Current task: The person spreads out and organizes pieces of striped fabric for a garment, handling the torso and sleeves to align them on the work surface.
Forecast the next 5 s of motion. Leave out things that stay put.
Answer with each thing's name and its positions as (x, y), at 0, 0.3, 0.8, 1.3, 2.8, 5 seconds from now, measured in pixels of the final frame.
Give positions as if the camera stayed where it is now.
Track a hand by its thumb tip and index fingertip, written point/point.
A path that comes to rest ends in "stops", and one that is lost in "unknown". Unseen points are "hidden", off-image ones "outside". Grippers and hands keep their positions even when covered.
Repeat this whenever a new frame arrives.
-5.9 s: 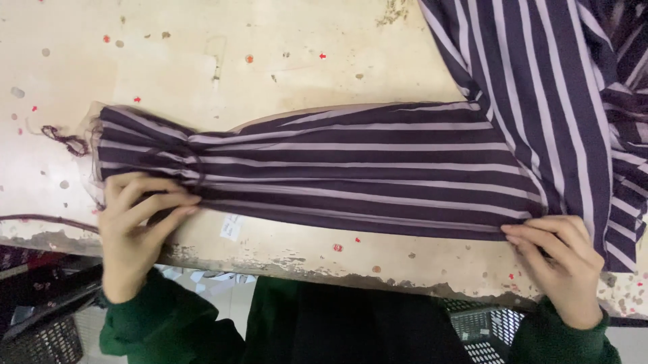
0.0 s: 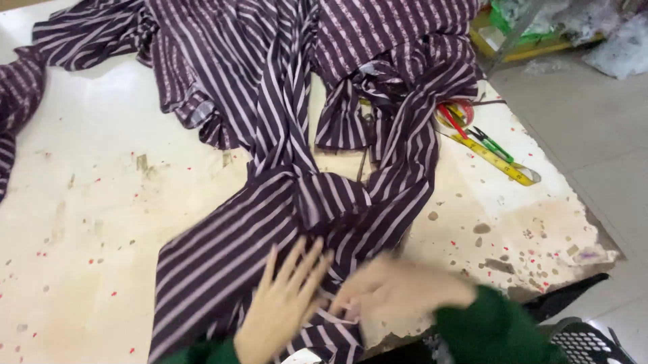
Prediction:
purple striped long-sleeved garment: (299, 217) (237, 238) (228, 242) (221, 271) (238, 259) (197, 230)
left hand: (322, 296)/(327, 252) (192, 342)/(205, 313) (221, 314)/(202, 278) (188, 320)/(182, 323) (234, 239)/(237, 243) (102, 237)/(97, 217)
right hand: (359, 312)/(331, 302) (484, 142)/(476, 134) (431, 91)/(432, 93) (485, 215)/(476, 210) (546, 197)/(546, 211) (452, 187)/(440, 170)

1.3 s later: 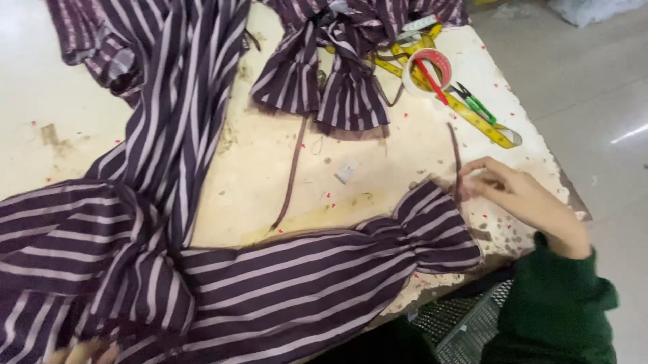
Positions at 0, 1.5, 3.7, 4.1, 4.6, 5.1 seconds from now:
purple striped long-sleeved garment: (167, 273) (187, 256) (134, 217) (143, 198) (147, 185) (151, 174)
left hand: (136, 325)/(128, 329) (181, 230)/(187, 232) outside (60, 197)/(65, 194) (37, 190)/(40, 194) (36, 188)/(38, 196)
right hand: (469, 188)/(457, 181) (534, 168)/(531, 182) (427, 150)/(416, 131) (404, 112)/(401, 108) (409, 96)/(413, 94) (421, 84)/(422, 89)

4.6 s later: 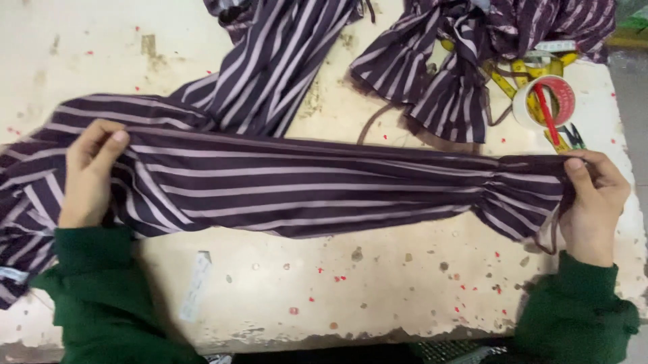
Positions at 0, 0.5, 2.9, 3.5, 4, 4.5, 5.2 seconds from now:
purple striped long-sleeved garment: (238, 167) (251, 161) (235, 151) (241, 149) (237, 147) (228, 157) (233, 131)
left hand: (123, 134)/(125, 138) (121, 129)/(121, 139) (198, 175)/(190, 153) (214, 169)/(200, 135) (151, 109)/(165, 100) (169, 168)/(198, 150) (259, 230)/(224, 148)
right hand: (568, 157)/(571, 155) (609, 155)/(596, 158) (496, 189)/(517, 159) (496, 190)/(512, 161) (505, 174)/(497, 151) (429, 175)/(429, 163) (263, 201)/(234, 202)

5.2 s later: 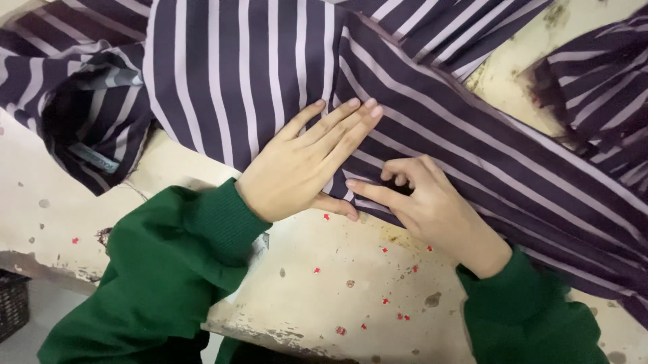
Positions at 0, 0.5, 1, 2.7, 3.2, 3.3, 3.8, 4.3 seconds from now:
purple striped long-sleeved garment: (390, 91) (393, 88) (417, 113) (328, 332) (325, 278) (349, 283) (400, 311) outside
left hand: (365, 226)/(376, 114) (365, 219)/(374, 104) (381, 222)/(400, 106) (273, 350)/(257, 300) (241, 312)/(219, 300) (246, 320)/(230, 319) outside outside
right hand: (382, 192)/(353, 184) (391, 182)/(382, 184) (489, 229)/(439, 229) (410, 360)/(424, 300) outside/(632, 316) outside/(643, 312) outside outside

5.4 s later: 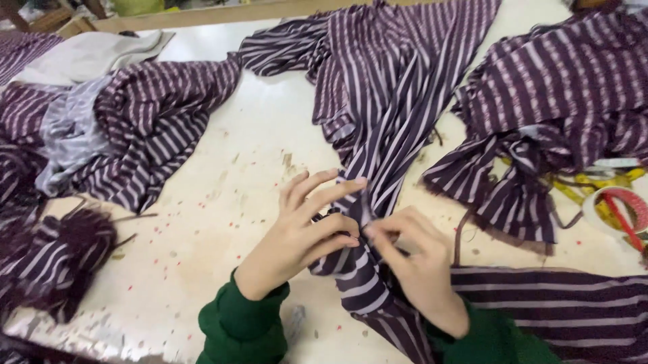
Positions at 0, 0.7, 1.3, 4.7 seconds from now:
purple striped long-sleeved garment: (380, 182) (367, 209) (361, 219) (327, 241)
left hand: (354, 246)/(350, 236) (323, 239)/(313, 233) (310, 257)/(304, 247) (215, 228)/(215, 218)
right hand: (371, 231)/(373, 231) (417, 246)/(415, 236) (442, 300)/(429, 278) unknown

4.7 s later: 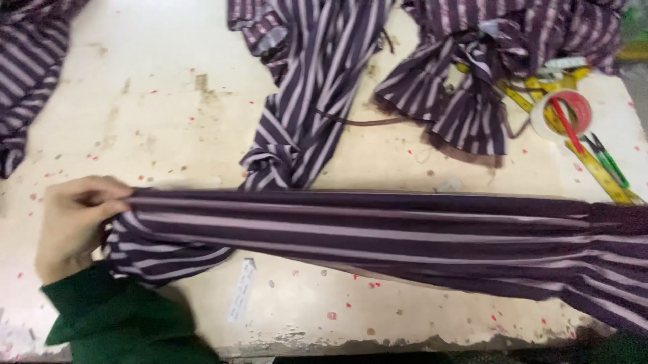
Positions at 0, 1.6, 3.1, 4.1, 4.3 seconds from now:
purple striped long-sleeved garment: (289, 197) hidden (336, 198) (335, 194) (338, 190)

